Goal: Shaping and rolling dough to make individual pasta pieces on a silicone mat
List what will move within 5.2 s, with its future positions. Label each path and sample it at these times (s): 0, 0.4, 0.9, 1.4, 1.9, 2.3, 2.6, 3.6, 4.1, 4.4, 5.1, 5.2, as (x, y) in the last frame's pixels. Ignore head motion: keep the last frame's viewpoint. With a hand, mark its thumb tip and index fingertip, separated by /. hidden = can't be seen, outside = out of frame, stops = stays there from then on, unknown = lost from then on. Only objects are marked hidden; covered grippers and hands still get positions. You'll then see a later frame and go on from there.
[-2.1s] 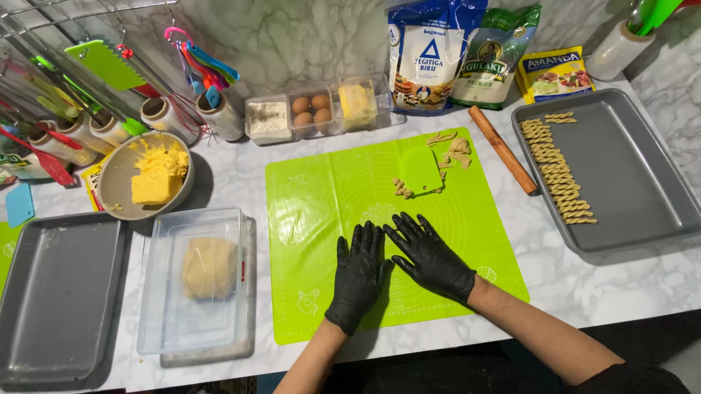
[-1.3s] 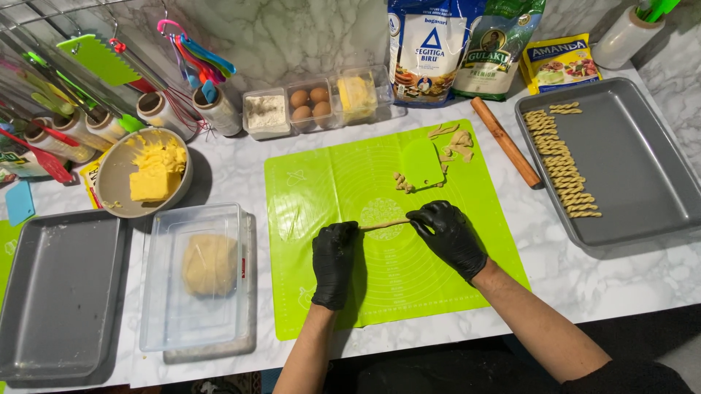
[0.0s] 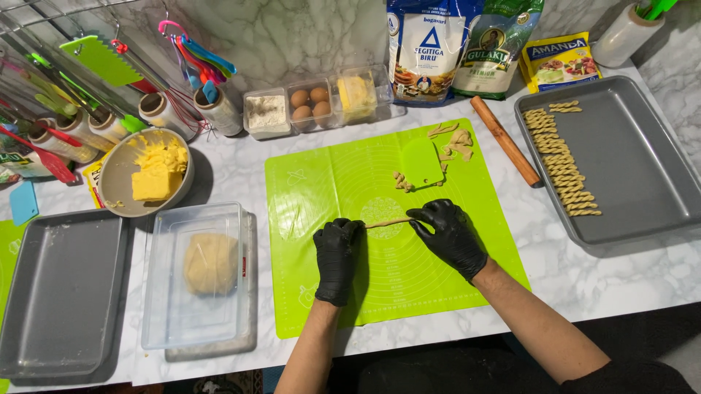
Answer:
thin dough strand: (387, 222) (383, 224) (384, 221) (368, 223) (406, 220) (387, 221) (388, 221) (388, 221) (391, 221) stops
left hand: (363, 229)/(360, 227) (352, 230)/(349, 231) (356, 225)/(354, 226) (356, 231)/(352, 231) (343, 221)/(341, 213) (379, 198)/(381, 182) (356, 220)/(355, 207) (357, 227)/(354, 227) (365, 224)/(360, 218) (369, 224)/(367, 220) stops
right hand: (414, 220)/(411, 216) (412, 219)/(411, 216) (412, 220)/(412, 217) (374, 247)/(371, 231) (361, 252)/(353, 225) (400, 216)/(392, 205) (411, 203)/(407, 198) (419, 213)/(416, 202) (416, 208)/(414, 199) (396, 191)/(394, 183) (417, 214)/(418, 206) (416, 213)/(416, 205)

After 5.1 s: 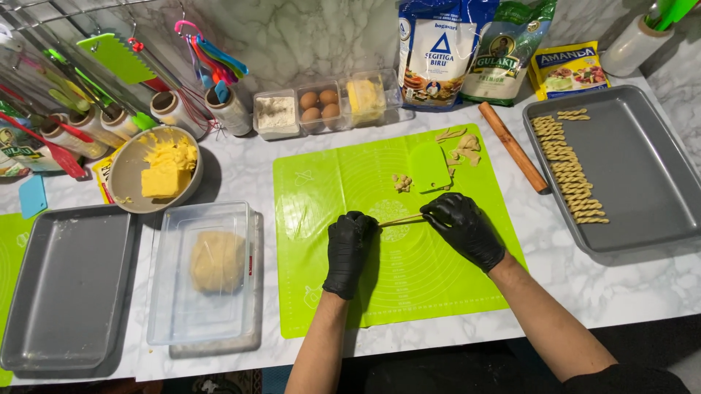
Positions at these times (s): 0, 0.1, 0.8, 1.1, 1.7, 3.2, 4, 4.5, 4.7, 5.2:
left hand: (377, 226)/(375, 225) (376, 228)/(372, 225) (412, 250)/(396, 220) (407, 257)/(387, 224) (409, 257)/(396, 227) (369, 229)/(374, 206) (364, 222)/(369, 216) (371, 235)/(367, 215) (362, 223)/(365, 214) (388, 209)/(393, 202)
right hand: (424, 216)/(425, 209) (423, 215)/(423, 207) (410, 245)/(403, 215) (415, 257)/(412, 222) (408, 258)/(397, 226) (429, 241)/(421, 236) (427, 228)/(419, 221) (430, 231)/(423, 223) (427, 223)/(428, 218) (416, 205)/(410, 198)

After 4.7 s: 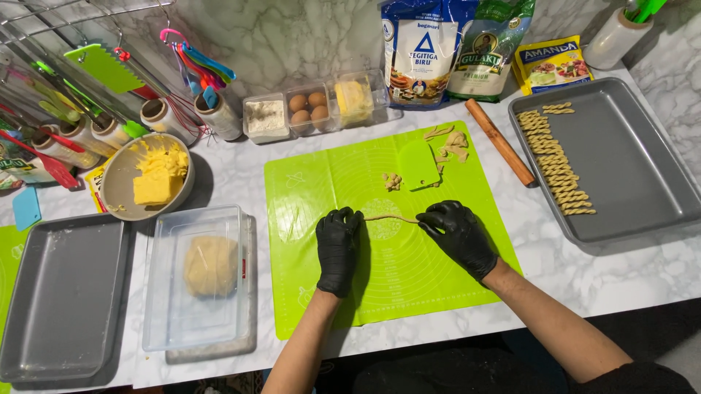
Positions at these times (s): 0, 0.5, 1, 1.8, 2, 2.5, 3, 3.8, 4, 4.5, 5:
thin dough strand: (390, 217) (392, 208) (381, 201) (388, 202) (385, 201) (391, 195) (397, 207) (396, 207) (396, 207) (396, 208) (387, 204)
green dough scraper: (418, 165) (418, 165) (418, 165) (418, 165) (418, 165) (418, 165) (415, 160) (391, 199) (387, 198) (433, 156) (441, 160)
left hand: (356, 224)/(359, 214) (379, 209)/(384, 202) (372, 195)/(376, 190) (382, 206)/(381, 200) (375, 203)/(378, 199) (378, 204)/(376, 196) (384, 213)/(382, 211) (384, 216)/(378, 215) (384, 217)/(378, 216) (379, 210)/(376, 205) (385, 208)/(380, 204)
right hand: (420, 222)/(420, 217) (406, 204)/(400, 197) (374, 223)/(370, 191) (398, 197)/(393, 192) (391, 203)/(388, 193) (393, 203)/(391, 191) (410, 181)/(419, 162) (391, 210)/(391, 183) (389, 210)/(389, 183) (426, 174)/(449, 141) (388, 215)/(383, 202)

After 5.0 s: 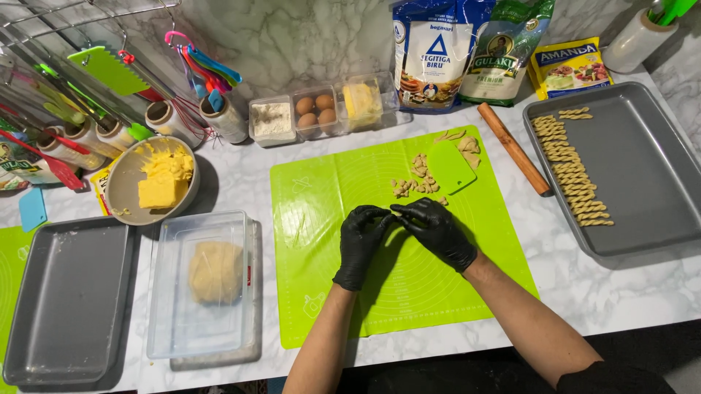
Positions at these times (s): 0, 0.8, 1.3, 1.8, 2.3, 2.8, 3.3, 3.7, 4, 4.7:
thin dough strand: (395, 213) (403, 219) (571, 121) (577, 123) (573, 120) (580, 122) stops
green dough scraper: (450, 166) (450, 166) (450, 166) (450, 166) (450, 166) (450, 166) (450, 166) (446, 165) (446, 164) (497, 145)
bunch of dough scraps: (422, 177) (422, 177) (422, 177) (422, 177) (422, 177) (422, 177) (422, 177) (422, 177) (422, 177) (443, 177)
left hand: (393, 215)/(388, 212) (394, 223)/(391, 218) (392, 222)/(390, 211) (390, 221)/(389, 211) (391, 223)/(390, 211) (387, 221)/(387, 216) (324, 249)/(327, 238) (347, 271)/(345, 255) (347, 272)/(345, 254) (429, 220)/(398, 184)
right hand: (396, 223)/(391, 210) (413, 222)/(407, 210) (571, 125)/(572, 115) (591, 117)/(592, 112) (590, 123)/(579, 117) (416, 221)/(408, 211) (406, 203)/(401, 192) (438, 188)/(459, 150) (438, 189)/(469, 161) (475, 156)/(501, 129)

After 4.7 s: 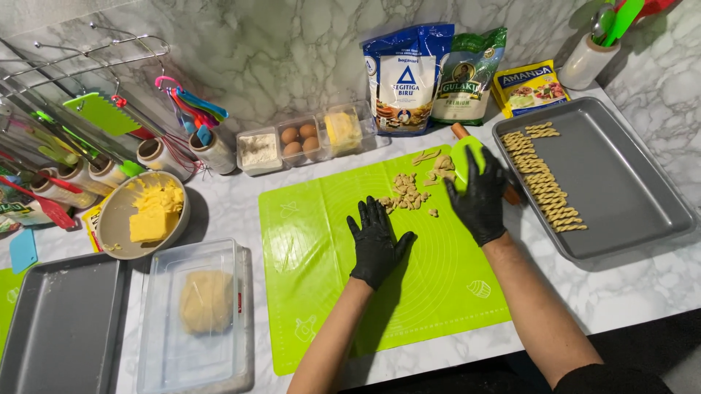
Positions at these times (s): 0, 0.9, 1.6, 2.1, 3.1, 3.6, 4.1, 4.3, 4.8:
green dough scraper: (468, 160) (452, 144) stops
bunch of dough scraps: (412, 190) (408, 189) (428, 182) (426, 187) (422, 180) (394, 183) (387, 207) (391, 221) (393, 233)
left hand: (412, 234)/(380, 201) (397, 226)/(394, 195) (369, 208)/(375, 191) (376, 207)/(380, 190) (373, 207)/(379, 193) (376, 206)/(381, 193) (364, 205)/(366, 190) stops
right hand: (447, 171)/(468, 145) (404, 212)/(407, 163) (420, 174)/(416, 181) (424, 189)/(431, 187) (423, 181)/(427, 156) (398, 192)/(392, 164) (381, 204)/(382, 181) (392, 224)/(389, 214) (373, 182)/(380, 159)

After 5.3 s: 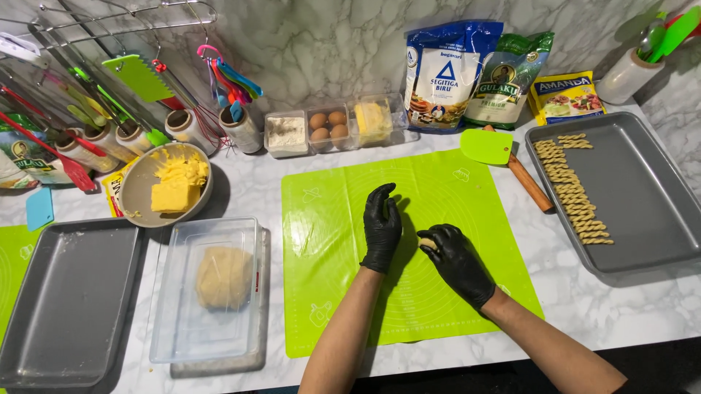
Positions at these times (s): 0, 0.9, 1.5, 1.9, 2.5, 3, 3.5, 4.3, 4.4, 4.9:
bunch of dough scraps: (428, 243) hidden hidden hidden (417, 218) (421, 221) (387, 229) stops
clear plastic container lid: (207, 289) (207, 289) (207, 289) (207, 289) (207, 289) (207, 289) (208, 286) (183, 277) (194, 255) (261, 157)
left hand: (389, 199)/(394, 186) (418, 219)/(422, 213) (391, 205)/(362, 185) (428, 220)/(424, 197) (425, 222)/(415, 193) (370, 253)/(362, 214) (247, 344)/(240, 349) (169, 325)/(172, 330) (164, 301)/(161, 312) (202, 171)/(193, 167)
right hand: (421, 246)/(418, 236) (418, 191)/(393, 180) (399, 226)/(399, 208) (416, 216)/(414, 195) (400, 192)/(382, 202) (414, 200)/(410, 221) (376, 233)/(372, 208) stops

